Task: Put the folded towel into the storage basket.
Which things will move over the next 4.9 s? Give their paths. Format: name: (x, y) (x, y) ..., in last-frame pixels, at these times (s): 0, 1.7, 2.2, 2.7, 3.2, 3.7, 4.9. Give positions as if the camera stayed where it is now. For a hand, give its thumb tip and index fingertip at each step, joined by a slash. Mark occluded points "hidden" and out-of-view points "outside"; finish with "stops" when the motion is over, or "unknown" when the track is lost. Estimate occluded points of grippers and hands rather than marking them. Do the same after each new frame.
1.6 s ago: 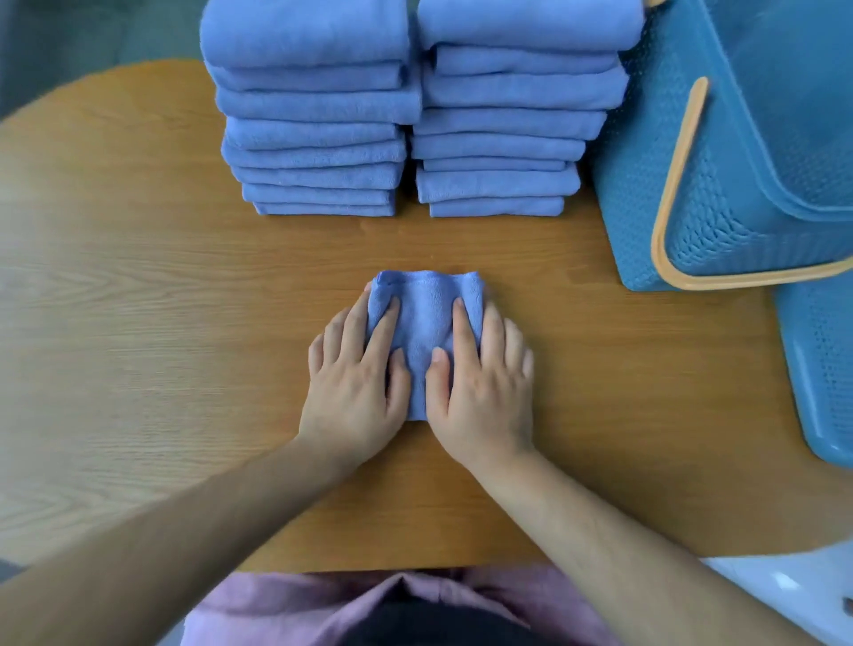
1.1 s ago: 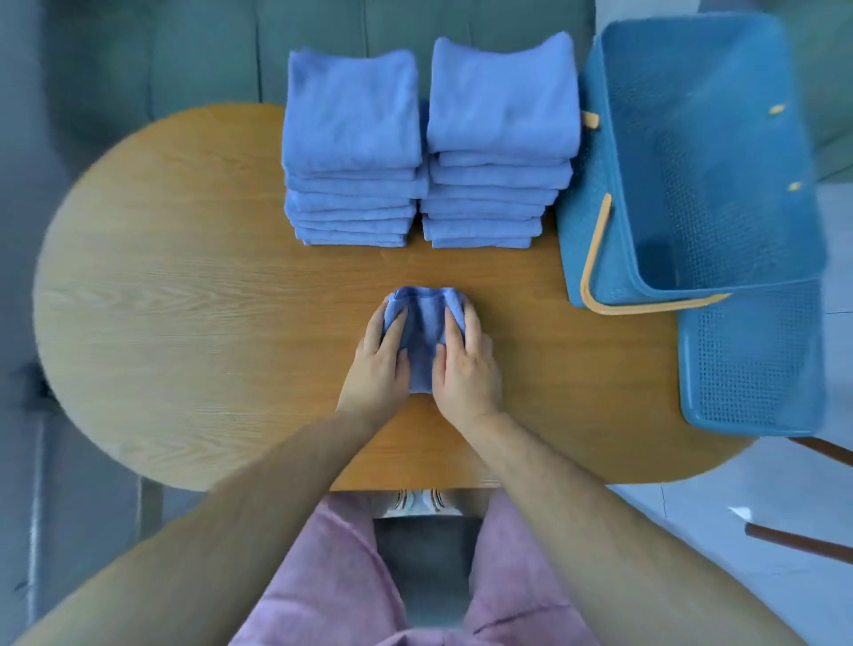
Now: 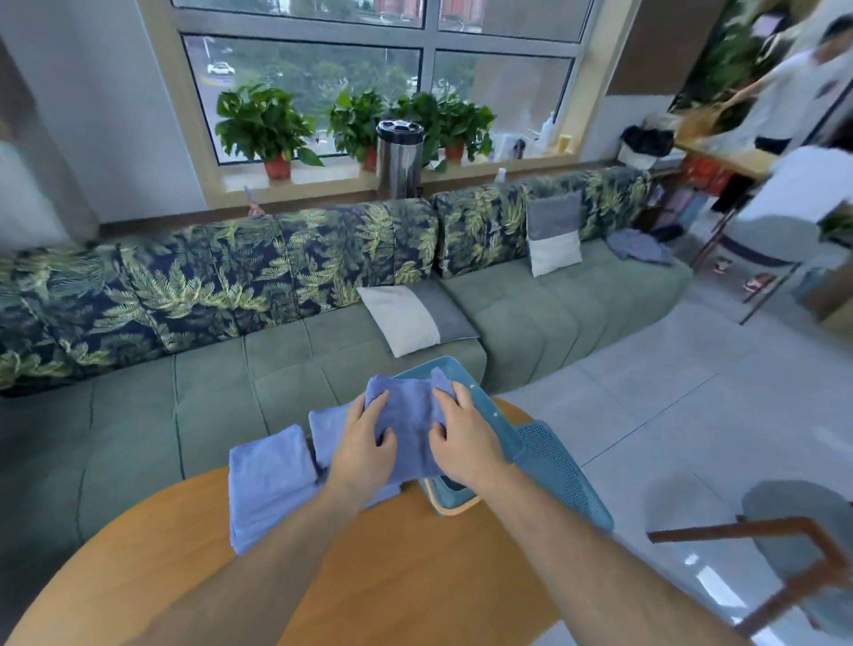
folded blue towel: (409, 424) (426, 419) (425, 421) (433, 417) stops
folded blue towel: (333, 429) (333, 429) (333, 429) (333, 429) (349, 422) (366, 428) (458, 456)
left hand: (382, 430)/(387, 396) (420, 424)/(406, 417) (430, 439)/(419, 425) (399, 410)/(395, 402) (349, 450)/(352, 435) (358, 444)/(349, 441) (455, 465)/(441, 453)
right hand: (442, 424)/(435, 393) (427, 410)/(430, 410) (452, 439)/(435, 415) (408, 408)/(400, 396) (377, 427)/(380, 415) (390, 425)/(381, 400) (476, 465)/(458, 442)

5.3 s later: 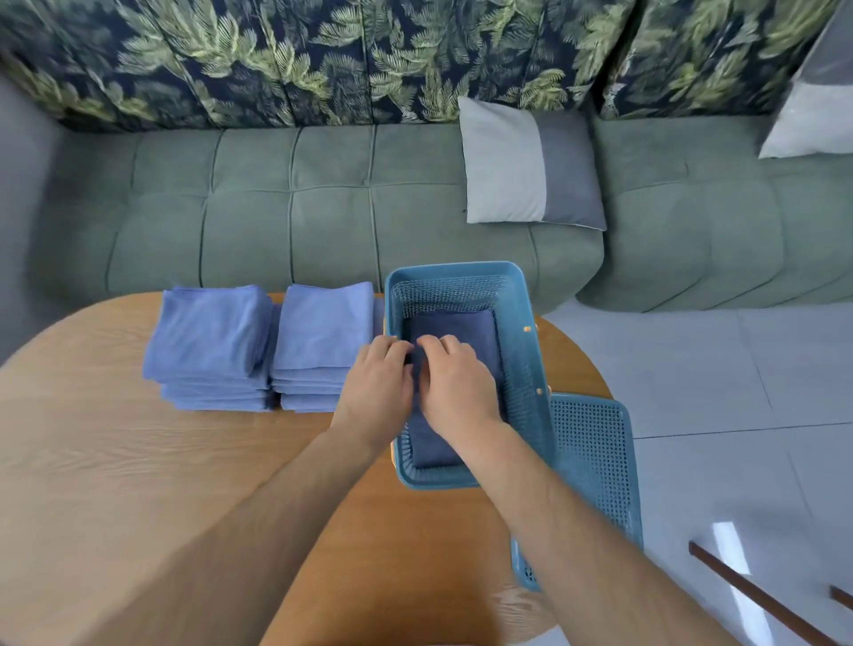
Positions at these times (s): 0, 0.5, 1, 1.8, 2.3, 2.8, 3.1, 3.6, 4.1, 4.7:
folded blue towel: (209, 332) (209, 332) (213, 333) (444, 340) stops
folded blue towel: (324, 326) (324, 326) (324, 326) (324, 326) (324, 326) (324, 326) (322, 321) (310, 340) (310, 385) (463, 402)
left hand: (402, 367)/(408, 354) (191, 360)/(185, 334) (161, 355)/(166, 346) (417, 360)/(416, 327) (418, 345)/(419, 325) (313, 348)/(301, 323) (300, 348)/(293, 331) (278, 364)/(281, 348) (283, 423)/(298, 378) (443, 429)/(453, 402)
right hand: (423, 370)/(423, 345) (229, 349)/(233, 331) (223, 353)/(229, 332) (472, 371)/(475, 319) (457, 345)/(465, 313) (326, 344)/(338, 322) (346, 349)/(353, 332) (342, 370)/(359, 350) (340, 405)/(331, 355) (489, 432)/(476, 384)

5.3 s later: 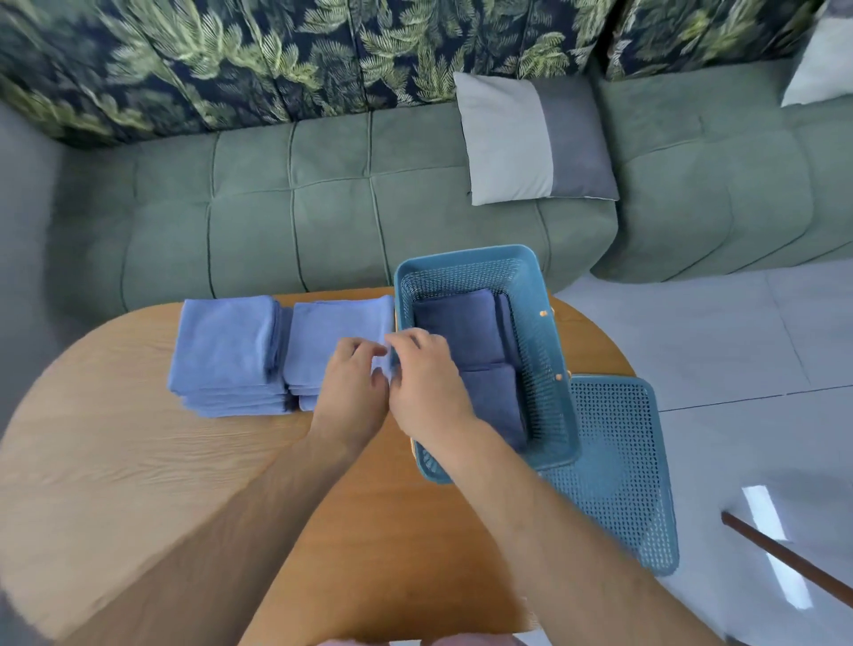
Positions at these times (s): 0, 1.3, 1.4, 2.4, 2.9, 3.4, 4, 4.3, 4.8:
folded blue towel: (333, 336) (373, 331) (408, 320) (471, 324) stops
folded blue towel: (225, 342) (225, 342) (225, 342) (225, 342) (225, 342) (228, 363) (422, 369) (479, 388) (468, 412)
left hand: (372, 371)/(381, 353) (332, 357)/(330, 344) (370, 349)/(367, 332) (321, 362)/(324, 346) (195, 372)/(190, 350) (184, 391)/(185, 374) (383, 401)/(387, 363) (457, 418)/(454, 386) (398, 392)/(404, 375)
right hand: (395, 369)/(388, 341) (421, 353)/(407, 309) (457, 348)/(447, 301) (342, 351)/(341, 328) (232, 362)/(251, 339) (272, 373)/(265, 357) (480, 394)/(462, 351) (525, 424)/(510, 387) (423, 382)/(421, 362)

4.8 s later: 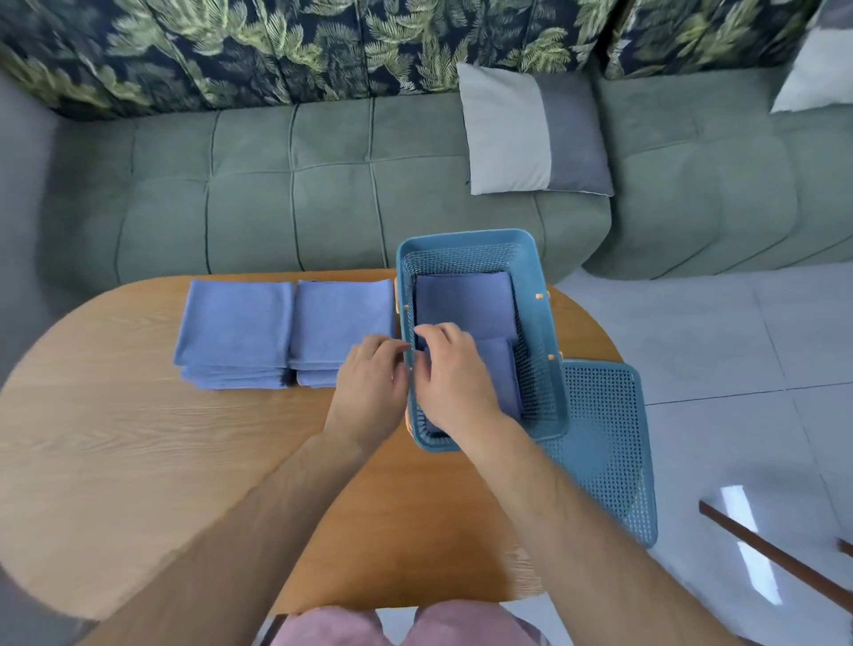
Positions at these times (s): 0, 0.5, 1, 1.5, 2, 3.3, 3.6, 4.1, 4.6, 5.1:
folded blue towel: (236, 324) (236, 324) (234, 322) (220, 334) (239, 319) (465, 298) stops
folded blue towel: (341, 320) (341, 320) (341, 320) (341, 320) (341, 320) (341, 320) (341, 320) (341, 320) (324, 314) (308, 309)
left hand: (396, 363)/(402, 347) (214, 362)/(204, 342) (179, 339)/(180, 343) (175, 353)/(192, 359) (195, 359)/(176, 299) (446, 342)/(450, 317) (402, 312)/(412, 299) (313, 372)/(292, 362) (293, 323)/(284, 335) (272, 345)/(282, 307)
right hand: (421, 353)/(419, 335) (259, 350)/(274, 329) (245, 341)/(286, 329) (242, 356)/(261, 353) (278, 338)/(292, 282) (475, 336)/(472, 320) (433, 310)/(427, 292) (342, 350)/(365, 322) (351, 337)/(364, 319) (351, 331)/(345, 299)

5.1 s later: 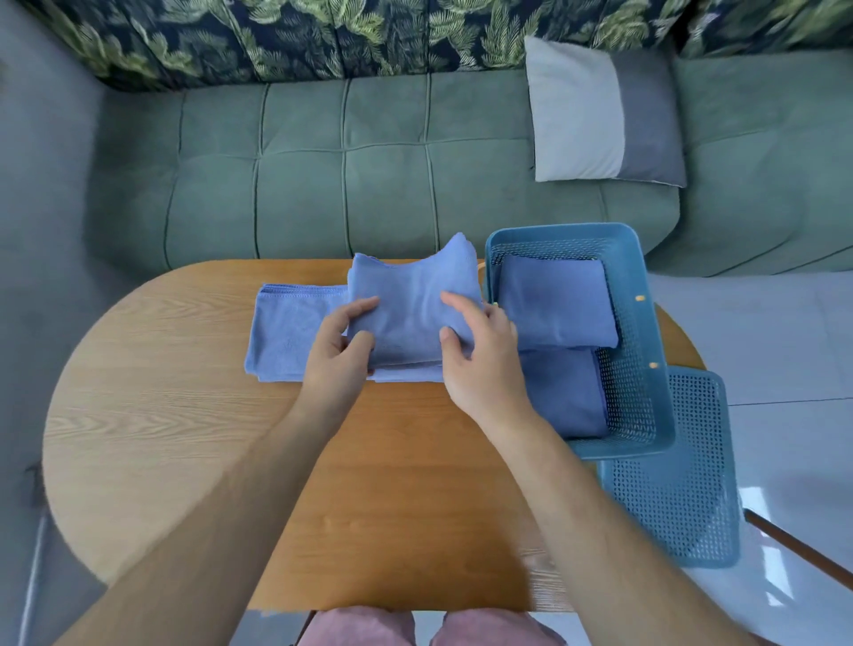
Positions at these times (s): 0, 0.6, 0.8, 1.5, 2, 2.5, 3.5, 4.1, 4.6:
folded blue towel: (413, 306) (588, 375) (585, 387) (560, 398) (573, 397) stops
folded blue towel: (288, 330) (288, 330) (288, 330) (288, 330) (288, 330) (309, 324) (312, 368) (360, 338) (571, 296)
left hand: (366, 342)/(379, 302) (558, 400)/(550, 368) (554, 414)/(546, 387) (535, 394)/(539, 351) (370, 350)/(362, 319) (290, 351)/(264, 319) (271, 401)/(269, 390) (322, 377)/(299, 303) (539, 323)/(554, 267)
right hand: (450, 331)/(444, 295) (617, 411)/(612, 369) (604, 432)/(600, 381) (565, 405)/(572, 347) (405, 353)/(400, 319) (317, 348)/(332, 326) (337, 377)/(342, 355) (410, 356)/(392, 291) (612, 324)/(612, 270)

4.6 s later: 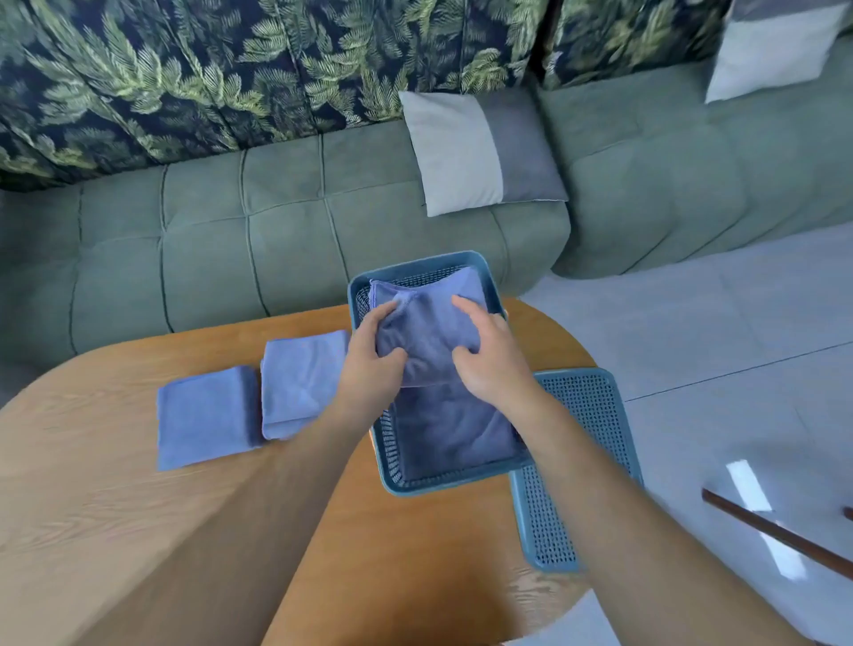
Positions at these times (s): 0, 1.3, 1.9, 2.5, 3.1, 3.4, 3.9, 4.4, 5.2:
folded blue towel: (301, 380) (301, 380) (307, 370) (257, 375) (434, 400) (447, 406) (445, 417) (424, 419) (424, 419)
left hand: (392, 358)/(398, 303) (306, 375)/(305, 351) (283, 401)/(271, 407) (226, 403)/(213, 411) (405, 439)/(405, 378) (425, 447)/(432, 416) (439, 446)/(427, 382) (412, 440)/(397, 395) (304, 417)/(294, 396)
right hand: (464, 346)/(456, 296) (318, 360)/(312, 339) (316, 388)/(335, 354) (285, 393)/(278, 362) (471, 416)/(459, 364) (476, 431)/(469, 383) (456, 435)/(452, 376) (439, 414)/(437, 371) (331, 413)/(333, 396)

